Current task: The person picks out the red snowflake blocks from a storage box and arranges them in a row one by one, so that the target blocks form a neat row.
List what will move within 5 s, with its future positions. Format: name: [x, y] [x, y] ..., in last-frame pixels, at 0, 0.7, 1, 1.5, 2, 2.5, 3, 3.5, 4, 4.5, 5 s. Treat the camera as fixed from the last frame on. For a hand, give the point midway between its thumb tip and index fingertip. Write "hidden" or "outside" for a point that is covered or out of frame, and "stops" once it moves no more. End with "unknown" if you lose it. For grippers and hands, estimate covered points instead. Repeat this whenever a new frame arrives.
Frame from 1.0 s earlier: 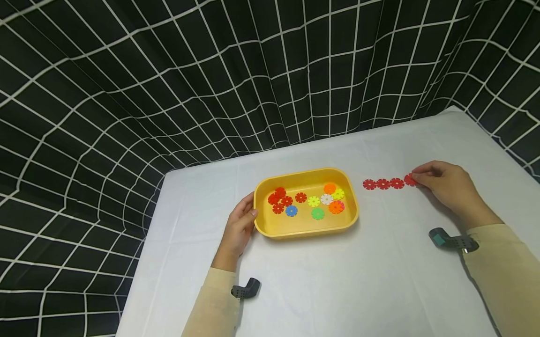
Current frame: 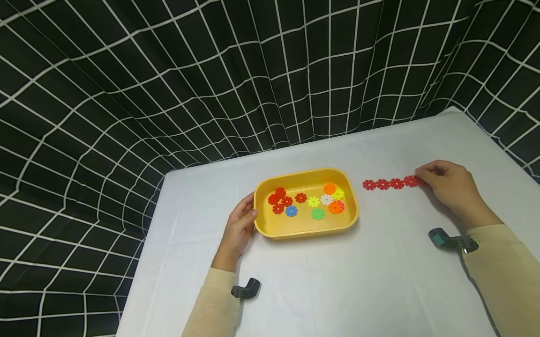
right hand: [425, 171] [414, 161] [401, 160] [370, 163] [334, 165] [307, 174] [295, 175] [299, 196] [304, 204] stops

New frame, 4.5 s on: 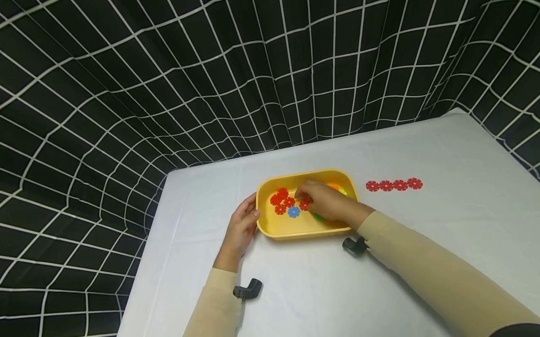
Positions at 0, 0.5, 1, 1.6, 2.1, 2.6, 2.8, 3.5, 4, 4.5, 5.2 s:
red snowflake block: [305, 204] [302, 202] [300, 196] [312, 190] [338, 185] [364, 182] [377, 180] [420, 174] [431, 179] stops
right hand: [307, 205] [304, 202] [304, 196] [318, 189] [343, 183] [370, 179] [384, 177] [426, 168] [441, 172] stops

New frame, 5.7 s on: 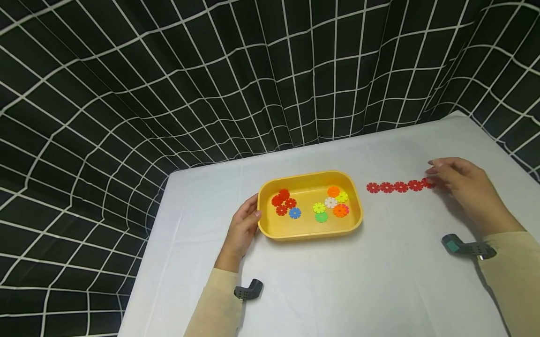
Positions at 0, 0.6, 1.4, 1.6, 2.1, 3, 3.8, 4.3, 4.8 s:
right hand: [436, 164] [411, 160] [352, 173] [336, 175] [304, 178] [283, 191] [294, 204] [293, 202] [293, 195]

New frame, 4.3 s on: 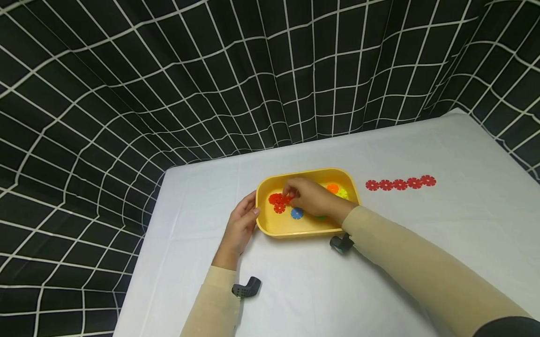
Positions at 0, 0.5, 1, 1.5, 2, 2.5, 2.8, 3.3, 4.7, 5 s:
red snowflake block: [288, 199] [286, 194] [296, 187] [315, 183] [333, 184] [357, 183] [375, 179] [402, 174] [442, 176] [443, 177]
right hand: [292, 200] [292, 193] [303, 184] [321, 180] [339, 181] [363, 179] [382, 176] [407, 172] [455, 170] [455, 171]

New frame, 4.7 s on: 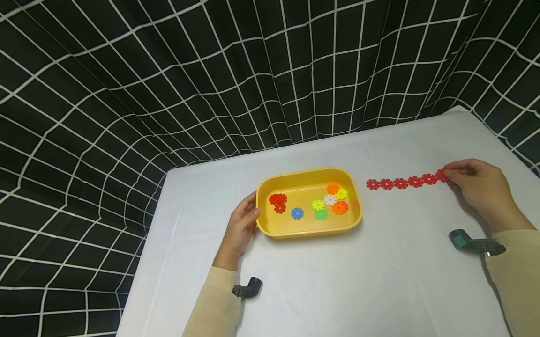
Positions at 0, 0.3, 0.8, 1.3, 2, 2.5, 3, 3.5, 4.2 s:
right hand: [457, 169] [457, 170] [457, 169] [461, 165] [433, 155] [399, 163] [363, 168] [323, 171] [279, 176]

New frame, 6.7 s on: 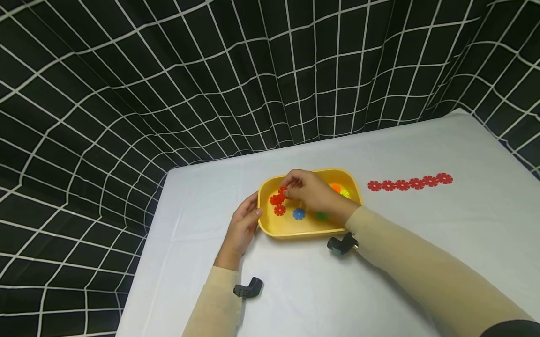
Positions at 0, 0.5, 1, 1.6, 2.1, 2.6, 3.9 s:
red snowflake block: [284, 192] [298, 186] [319, 184] [353, 183] [386, 176] [419, 171] [458, 174]
right hand: [287, 190] [302, 184] [324, 182] [357, 180] [392, 174] [425, 168] [476, 167]

